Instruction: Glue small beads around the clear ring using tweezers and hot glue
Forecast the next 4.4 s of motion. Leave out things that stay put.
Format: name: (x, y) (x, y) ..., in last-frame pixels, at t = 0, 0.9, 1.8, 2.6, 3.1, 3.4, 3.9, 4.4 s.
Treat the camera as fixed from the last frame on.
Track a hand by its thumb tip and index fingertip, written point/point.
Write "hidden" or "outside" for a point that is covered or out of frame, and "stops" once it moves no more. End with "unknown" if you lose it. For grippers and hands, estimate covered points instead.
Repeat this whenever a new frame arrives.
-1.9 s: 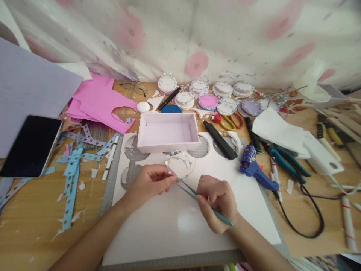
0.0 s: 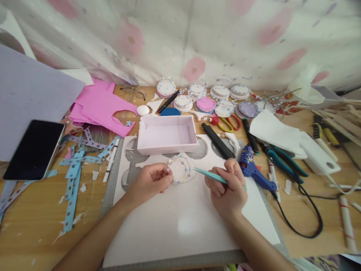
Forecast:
teal tweezers: (217, 178) (199, 178) (198, 179) (196, 181) (196, 197) (207, 185) (273, 174) (216, 166)
clear beaded ring: (182, 169) (180, 167) (180, 170) (177, 173) (172, 185) (169, 187) stops
pale pink box: (167, 135) (167, 135) (167, 135) (167, 135) (167, 135) (167, 137) (169, 142) (169, 143)
left hand: (174, 178)/(169, 181) (177, 178)/(171, 182) (175, 175)/(170, 185) (161, 158)/(163, 183) (155, 159)/(153, 143) (158, 161)/(157, 155) (162, 176)/(158, 165) (162, 176)/(159, 165)
right hand: (217, 169)/(229, 175) (196, 167)/(193, 167) (197, 170)/(200, 176) (195, 172)/(192, 174) (191, 186)/(191, 189) (202, 176)/(197, 170) (263, 167)/(257, 164) (202, 165)/(204, 160)

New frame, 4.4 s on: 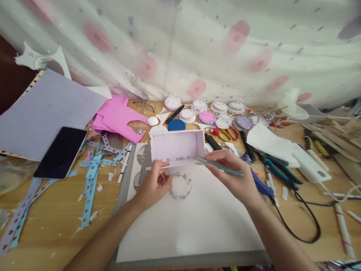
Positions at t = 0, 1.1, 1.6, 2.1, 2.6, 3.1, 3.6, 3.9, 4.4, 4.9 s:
teal tweezers: (219, 166) (201, 166) (198, 164) (195, 163) (197, 159) (217, 165) (212, 168) (209, 168) (202, 173) (202, 174)
tiny bead: hidden hidden hidden hidden (179, 153) (203, 159) (191, 163) (188, 164) (181, 170) (180, 170)
left hand: (171, 178)/(168, 168) (171, 179)/(168, 169) (171, 181)/(168, 169) (171, 181)/(168, 170) (170, 180)/(168, 169) (169, 173)/(167, 158) (169, 164)/(179, 164) (170, 169)/(180, 165) (174, 173)/(180, 169) (175, 173)/(180, 175)
right hand: (207, 165)/(209, 162) (193, 164)/(201, 170) (191, 162)/(197, 169) (188, 161)/(191, 166) (190, 158)/(197, 164) (209, 162)/(221, 167) (210, 168)/(219, 170) (208, 168)/(217, 170) (198, 174)/(212, 176) (198, 175)/(211, 176)

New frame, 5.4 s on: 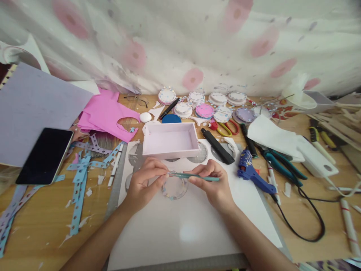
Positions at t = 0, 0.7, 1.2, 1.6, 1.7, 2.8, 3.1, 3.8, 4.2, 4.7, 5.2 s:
teal tweezers: (195, 177) (194, 177) (198, 175) (214, 167) (219, 172) (153, 259) (143, 233) (152, 204) (159, 201) (161, 203) (161, 204)
blue hot glue gun: (252, 172) (252, 172) (252, 172) (252, 172) (252, 172) (251, 172) (258, 165) (218, 184) (218, 187) stops
tiny bead: (170, 173) (170, 174) (173, 172) hidden hidden hidden hidden (162, 176) (169, 186) (172, 188) (173, 189)
left hand: (166, 176)/(172, 179) (167, 177)/(172, 180) (166, 176)/(172, 176) (171, 171)/(174, 165) (172, 170)/(172, 159) (157, 230)/(157, 251) (150, 206)/(145, 226) (160, 186)/(152, 207) (165, 194)/(157, 213) (167, 196)/(156, 212) (167, 196)/(156, 213)
right hand: (189, 180)/(204, 179) (190, 180)/(205, 179) (193, 176)/(208, 177) (207, 166)/(223, 171) (213, 170)/(230, 177) (260, 186)/(259, 173) (258, 176)/(264, 171) (205, 182)/(213, 180) stops

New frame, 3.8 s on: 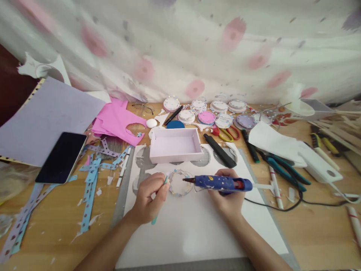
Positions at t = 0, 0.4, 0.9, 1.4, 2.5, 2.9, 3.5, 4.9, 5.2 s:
teal tweezers: (160, 199) (166, 197) (168, 200) (168, 200) (167, 209) (172, 228) (203, 218) (212, 188) (211, 188)
blue hot glue gun: (221, 184) (221, 187) (220, 189) (220, 188) (253, 169) (259, 176) stops
tiny bead: (169, 175) (176, 184) (178, 186) (178, 187) (175, 184) (174, 190) hidden (187, 184) (187, 184)
left hand: (167, 183)/(160, 203) (171, 191)/(165, 208) (173, 194)/(164, 207) (174, 194)/(163, 208) (173, 190)/(165, 212) (176, 200)/(174, 227) (190, 186)/(184, 210) (181, 191)/(180, 164) (181, 189)/(180, 163)
right hand: (209, 183)/(217, 180) (208, 183)/(216, 180) (209, 185)/(215, 181) (210, 185)/(215, 181) (248, 175)/(261, 167) (269, 187)/(267, 177) (197, 204)/(201, 223) (205, 181)/(216, 186) (204, 181)/(215, 186)

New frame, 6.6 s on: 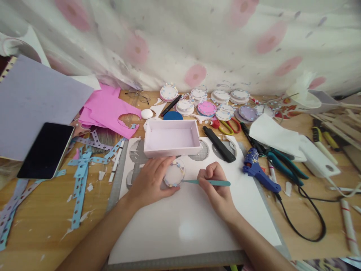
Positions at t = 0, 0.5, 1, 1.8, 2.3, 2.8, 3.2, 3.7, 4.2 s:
teal tweezers: (206, 182) (208, 182) (206, 186) (214, 180) (211, 186) stops
clear beaded ring: (173, 175) (174, 176) (172, 186) (172, 178) stops
left hand: (176, 185)/(176, 159) (179, 191)/(177, 159) (173, 190)/(174, 162) (173, 190)/(173, 163) (177, 192)/(170, 162) (178, 194)/(171, 163) (177, 193)/(171, 163) (177, 196)/(172, 165) (177, 196)/(172, 165)
right hand: (201, 176)/(210, 180) (204, 176)/(213, 180) (204, 180)/(212, 183) (211, 174)/(220, 178) (208, 180)/(216, 182) (207, 179)/(216, 182) (208, 179)/(217, 182) (210, 179)/(219, 181) (207, 180)/(216, 182)

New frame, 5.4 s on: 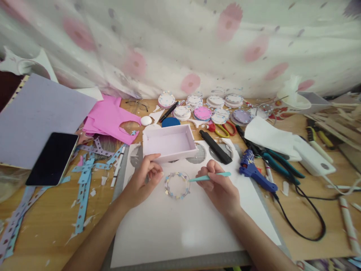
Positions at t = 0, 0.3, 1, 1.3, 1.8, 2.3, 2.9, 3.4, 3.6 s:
teal tweezers: (209, 177) (209, 177) (210, 176) (211, 174) (212, 169) (211, 169) (209, 167) (214, 168) (212, 169)
pale pink box: (169, 143) (168, 146) (172, 150) stops
left hand: (161, 172)/(161, 158) (163, 186)/(162, 169) (164, 189)/(163, 172) (166, 191)/(164, 172) (166, 191)/(164, 171) (166, 192)/(163, 172) (166, 190)/(163, 175) (165, 189)/(163, 172) (165, 189)/(164, 171)
right hand: (209, 173)/(214, 176) (207, 174)/(213, 177) (210, 170)/(213, 175) (212, 172)/(213, 174) (209, 169)/(208, 167) (211, 165)/(213, 171) (212, 165)/(211, 168) (214, 166)/(218, 170) (213, 166)/(218, 170)

